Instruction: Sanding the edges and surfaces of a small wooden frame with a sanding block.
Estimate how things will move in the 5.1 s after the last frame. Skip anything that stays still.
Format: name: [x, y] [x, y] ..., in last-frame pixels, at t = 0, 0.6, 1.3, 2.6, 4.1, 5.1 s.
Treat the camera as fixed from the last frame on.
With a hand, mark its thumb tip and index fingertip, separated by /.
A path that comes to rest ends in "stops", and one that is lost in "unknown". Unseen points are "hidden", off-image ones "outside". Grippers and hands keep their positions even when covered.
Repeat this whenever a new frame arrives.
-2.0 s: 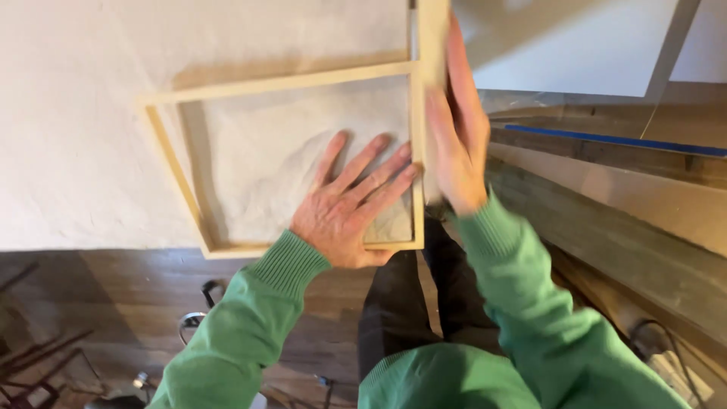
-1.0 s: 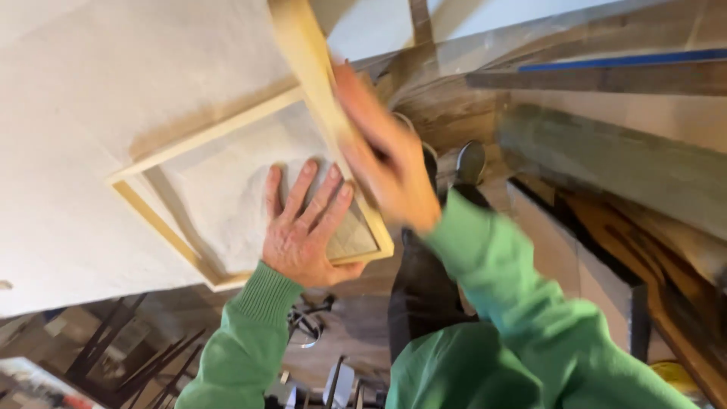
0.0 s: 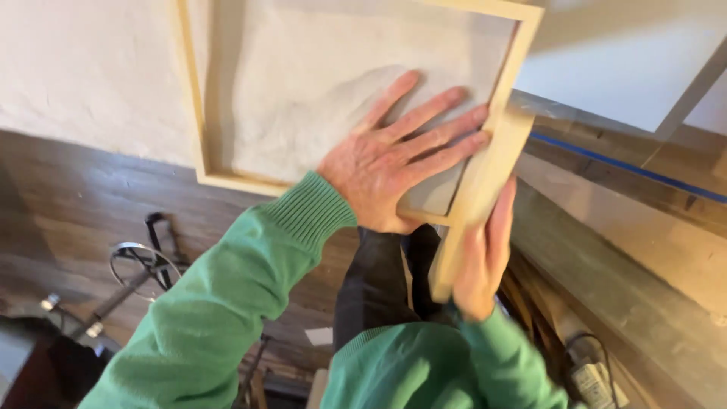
wooden sanding block: [483, 199] [521, 110] [474, 216] [467, 229] [534, 261] [543, 255]
small light wooden frame: [346, 97] [345, 98] [345, 96] [344, 101] [405, 105] [405, 105]
right hand: [481, 206]/[513, 154] [512, 141]/[553, 95] [471, 228]/[503, 175] [443, 240]/[470, 202] [529, 270]/[553, 237] [536, 264]/[559, 229]

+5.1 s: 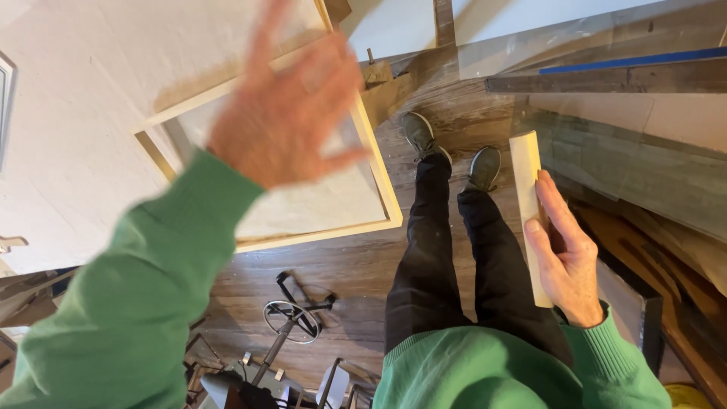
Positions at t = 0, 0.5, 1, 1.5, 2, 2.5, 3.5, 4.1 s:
wooden sanding block: [532, 218] [392, 136] [387, 130] [397, 186] [405, 190] [387, 146] [395, 194] [386, 157]
small light wooden frame: [284, 153] [278, 152] [268, 168] [265, 178] [276, 173] [265, 169] [260, 168] [272, 157]
left hand: [378, 143]/[354, 57] [390, 228]/[375, 153] [395, 212]/[369, 148] [377, 219]/[358, 155] [396, 219]/[371, 152] [392, 219]/[363, 151] [389, 228]/[360, 157] [379, 225]/[367, 156]
right hand: [527, 230]/[539, 184] [393, 163]/[402, 99] [400, 142]/[399, 96] [401, 216]/[409, 164] [408, 208]/[418, 158] [387, 172]/[396, 117] [393, 207]/[401, 156] [387, 186]/[390, 125]

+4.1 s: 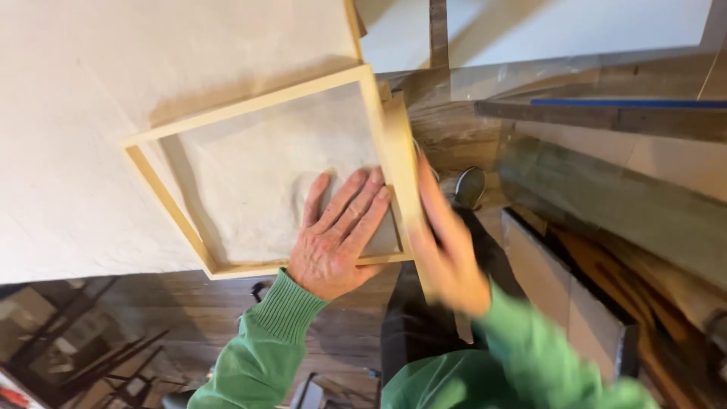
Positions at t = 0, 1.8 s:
wooden sanding block: [409, 193] [520, 256]
small light wooden frame: [282, 182] [293, 171]
right hand: [408, 222]/[417, 162] [518, 267]/[529, 223]

